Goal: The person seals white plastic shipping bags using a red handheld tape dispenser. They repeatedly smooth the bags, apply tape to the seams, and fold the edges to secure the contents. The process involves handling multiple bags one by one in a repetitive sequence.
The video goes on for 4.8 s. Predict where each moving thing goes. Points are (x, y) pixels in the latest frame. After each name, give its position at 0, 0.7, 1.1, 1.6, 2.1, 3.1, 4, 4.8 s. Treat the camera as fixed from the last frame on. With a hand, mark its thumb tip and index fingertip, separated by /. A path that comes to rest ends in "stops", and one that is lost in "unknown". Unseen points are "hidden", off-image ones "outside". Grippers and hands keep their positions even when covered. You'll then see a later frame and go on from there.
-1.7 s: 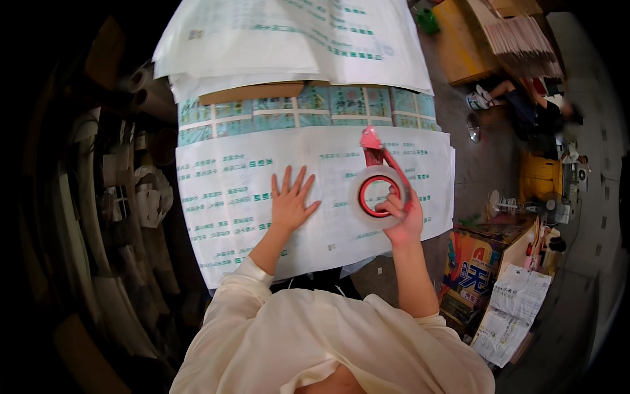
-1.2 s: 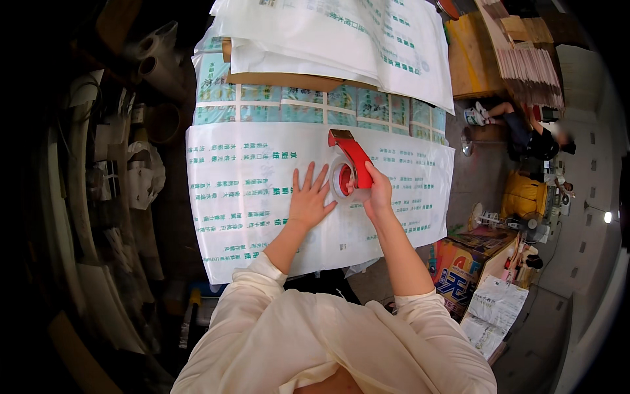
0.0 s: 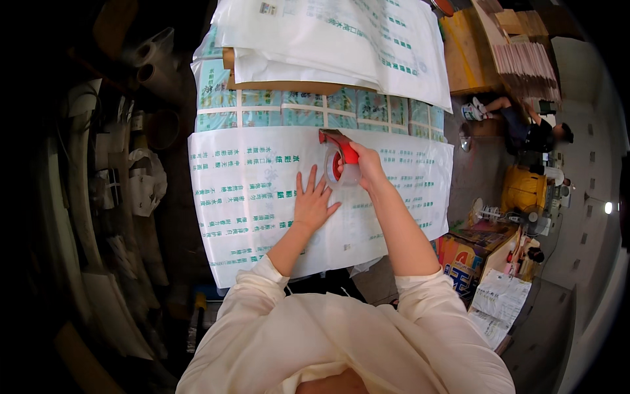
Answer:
red tape dispenser: (341, 158) (338, 166) (336, 165) (337, 164) (335, 164) (335, 294) (326, 296) (325, 300)
white plastic bag with green print: (399, 195) (399, 195) (399, 195) (399, 195) (399, 195) (399, 195) (399, 195) (385, 204)
left hand: (337, 201)/(330, 186) (329, 122)/(322, 126) (324, 130)/(318, 134) (317, 134)/(314, 135) (317, 135)/(313, 134) (317, 132)/(310, 128) (321, 126)/(328, 114) (334, 228)/(335, 198)
right hand: (352, 142)/(340, 150) (348, 170)/(339, 175) (345, 173)/(337, 176) (346, 171)/(337, 175) (345, 170)/(335, 175) (341, 302)/(335, 308) (333, 301)/(326, 308) (330, 304)/(326, 312)

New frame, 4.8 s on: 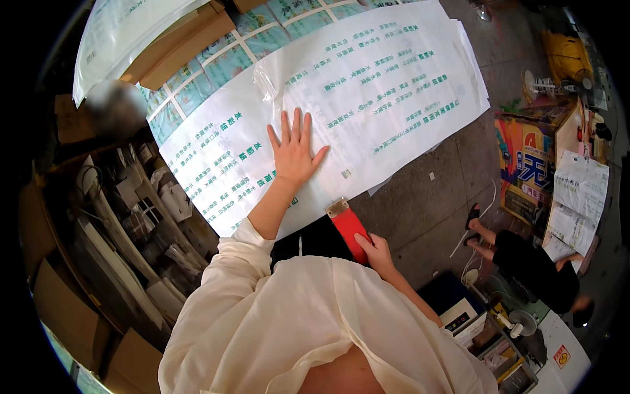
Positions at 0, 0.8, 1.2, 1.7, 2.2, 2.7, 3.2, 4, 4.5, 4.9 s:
red tape dispenser: (351, 232) (356, 238) (344, 220) (402, 239) (479, 187) (468, 14) outside outside stops
white plastic bag with green print: (231, 165) (233, 163) (234, 161) (232, 160) (220, 164) (224, 167) (231, 185) (235, 209) hidden hidden
white plastic bag with green print: (374, 95) (376, 98) (377, 99) (376, 95) (387, 95) (387, 86) (372, 94) (325, 108) (301, 111) (294, 112)
right hand: (357, 236)/(359, 246) (364, 244)/(366, 254) (347, 218)/(351, 231) (404, 234)/(405, 244) (480, 193)/(475, 196) (465, 20)/(471, 26) outside (349, 137)/(321, 109) (310, 130)/(295, 113) outside

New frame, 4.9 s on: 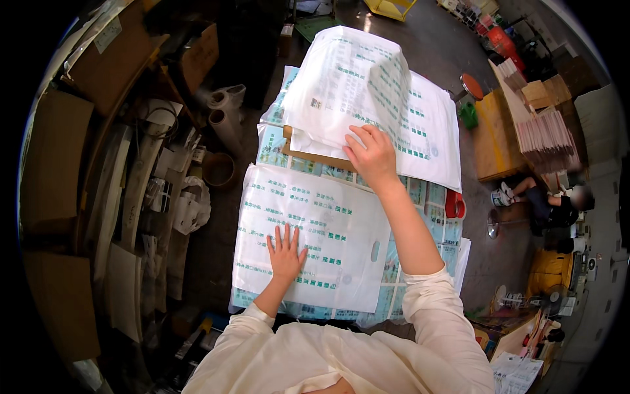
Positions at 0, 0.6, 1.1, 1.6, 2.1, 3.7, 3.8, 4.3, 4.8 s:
white plastic bag with green print: (364, 89) (366, 73) (433, 133) (423, 256) (413, 267) stops
right hand: (351, 146)/(350, 137) (386, 114)/(392, 112) (502, 196)/(505, 172) (405, 314)/(407, 298) (373, 314)/(380, 297) (351, 304)/(359, 286) (351, 304)/(359, 286) (409, 263)/(420, 253) (443, 204)/(449, 206)

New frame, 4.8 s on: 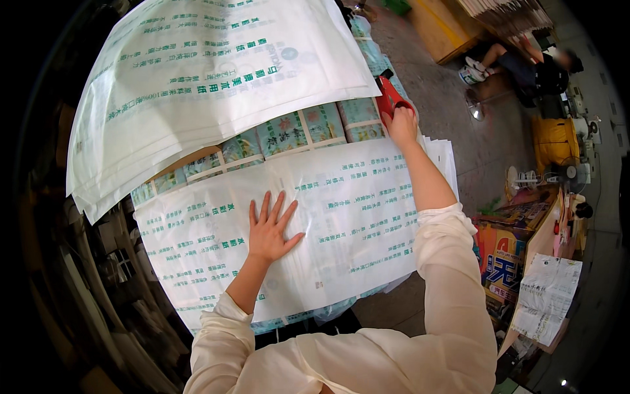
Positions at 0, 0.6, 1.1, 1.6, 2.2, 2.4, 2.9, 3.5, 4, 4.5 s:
red tape dispenser: (394, 102) (327, 202) (281, 207) (273, 198) (281, 189) (281, 187) (276, 197) (275, 201) stops
left hand: (302, 233)/(296, 203) (306, 231)/(302, 203) (306, 232)/(301, 207) (310, 232)/(302, 203) (308, 233)/(300, 203) (282, 220)/(284, 211) (262, 149)/(265, 145) (268, 161)/(266, 163) (264, 165)/(269, 162) (266, 166)/(264, 167)
right hand: (383, 114)/(394, 112) (356, 187)/(340, 191) (306, 185)/(297, 194) (294, 176)/(288, 186) (291, 160)/(287, 172) (289, 158)/(283, 169) (287, 185)/(283, 199) (286, 199)/(281, 209) (285, 204)/(280, 213) (282, 206)/(277, 213)

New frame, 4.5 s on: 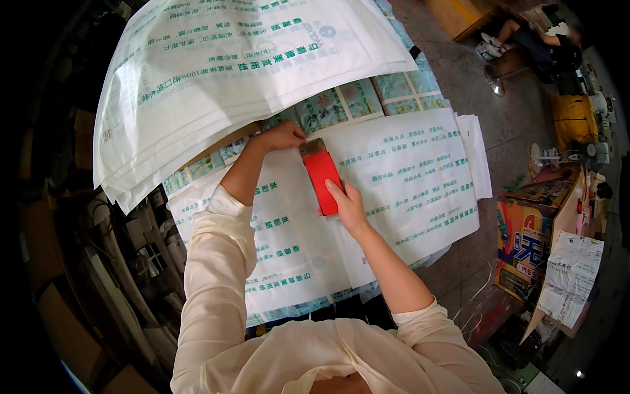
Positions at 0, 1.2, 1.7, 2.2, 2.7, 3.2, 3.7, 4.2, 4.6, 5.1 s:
red tape dispenser: (322, 178) (362, 322) (364, 321) (368, 321) (373, 323) (367, 324) (360, 323) (359, 319) (361, 324) (365, 328)
white plastic bag with green print: (402, 187) (402, 187) (402, 187) (400, 197) (402, 200) (400, 203) (400, 206) stops
left hand: (305, 144)/(302, 146) (308, 142)/(302, 139) (309, 265)/(305, 240) (323, 296)/(324, 274) (329, 246)/(330, 228) (333, 243)/(318, 219) unknown
right hand: (329, 181)/(323, 189) (365, 324)/(360, 328) (369, 320)/(361, 323) (373, 320)/(367, 322) (378, 319)/(370, 323) (373, 322)/(367, 327) (365, 320)/(361, 326) (361, 319)/(357, 323) (363, 327)/(358, 328) (368, 328)/(365, 334)

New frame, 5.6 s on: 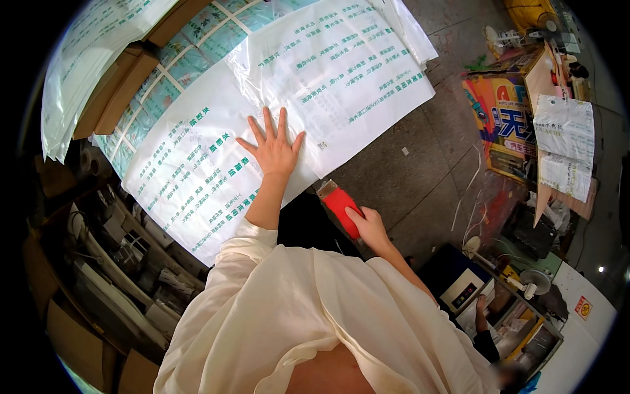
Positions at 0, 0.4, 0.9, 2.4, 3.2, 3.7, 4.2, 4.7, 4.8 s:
red tape dispenser: (341, 209) (326, 186) (378, 212) outside stops
white plastic bag with green print: (205, 158) hidden hidden (218, 167) (218, 173) (217, 172) (217, 172) (213, 176) (207, 169)
white plastic bag with green print: (339, 79) hidden hidden (332, 67) (331, 74) (334, 74) (334, 72) (332, 67) (339, 56)
right hand: (348, 209)/(354, 219) (323, 172)/(330, 187) (376, 203)/(380, 214) (331, 164)/(320, 160) (323, 185)/(308, 184) (321, 192)/(320, 192) (328, 175)/(308, 176) (324, 147)/(298, 144) (336, 123)/(308, 115)

